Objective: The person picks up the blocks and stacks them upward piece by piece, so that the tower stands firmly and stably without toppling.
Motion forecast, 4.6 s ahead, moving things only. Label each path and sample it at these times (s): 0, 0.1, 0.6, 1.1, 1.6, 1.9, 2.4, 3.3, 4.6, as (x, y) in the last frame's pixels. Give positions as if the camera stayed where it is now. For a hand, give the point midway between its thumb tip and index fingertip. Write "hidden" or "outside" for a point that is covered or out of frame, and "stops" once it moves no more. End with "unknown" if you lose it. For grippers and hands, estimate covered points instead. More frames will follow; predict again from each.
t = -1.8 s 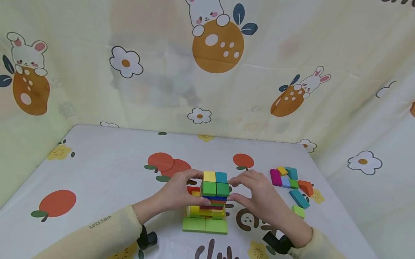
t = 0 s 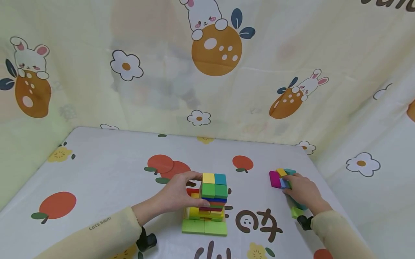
light blue square block: (283, 183) (282, 185) (270, 198) (265, 192) (222, 169) (210, 171) (209, 174) stops
grass green square block: (289, 186) (289, 186) (279, 198) (279, 198) (279, 198) (279, 198) (279, 198) (279, 198) (248, 176)
right hand: (287, 186) (286, 187) (275, 198) (272, 192) (232, 170) (220, 173) (219, 176) (266, 175) (257, 177)

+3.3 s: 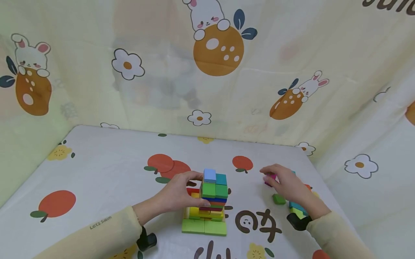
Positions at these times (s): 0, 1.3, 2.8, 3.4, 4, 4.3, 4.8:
grass green square block: (278, 199) (248, 176) (222, 177) stops
right hand: (266, 176) (257, 178) (232, 177) (232, 177) (232, 177) (232, 177) (249, 161)

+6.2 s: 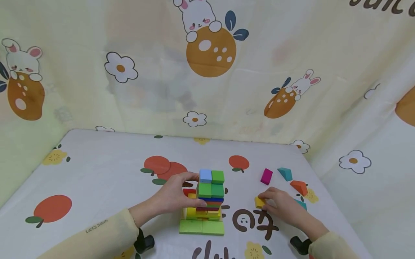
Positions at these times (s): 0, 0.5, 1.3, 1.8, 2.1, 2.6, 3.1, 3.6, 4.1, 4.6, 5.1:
golden yellow square block: (259, 202) (259, 204) (217, 185) (206, 186) stops
right hand: (265, 202) (267, 204) (228, 185) (218, 187) (221, 182) (226, 175) (226, 175) (213, 172) (213, 172) (210, 179) (208, 179)

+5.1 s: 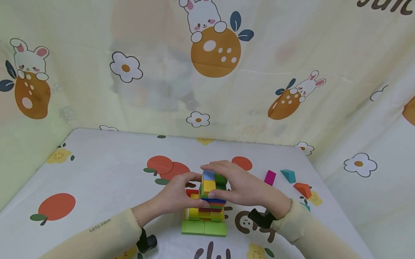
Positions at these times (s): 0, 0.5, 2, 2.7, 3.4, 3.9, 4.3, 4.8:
lime green square block: (295, 212) (295, 212) (295, 212) (275, 222) (269, 223) (241, 190) (223, 190) (222, 189)
right hand: (211, 180) (211, 179) (281, 194) (278, 220) (276, 220) (251, 192) (234, 190) (233, 190)

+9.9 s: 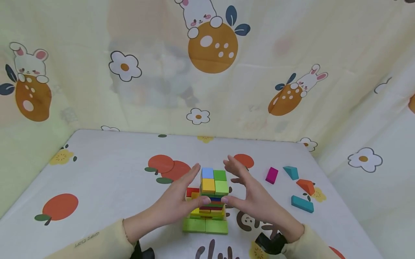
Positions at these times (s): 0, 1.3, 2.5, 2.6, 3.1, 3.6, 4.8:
left hand: (212, 180) (211, 182) (215, 186) (214, 187) (207, 201) (208, 202) (212, 196)
right hand: (229, 175) (231, 174) (231, 180) (231, 179) (245, 179) (244, 187) (223, 191)

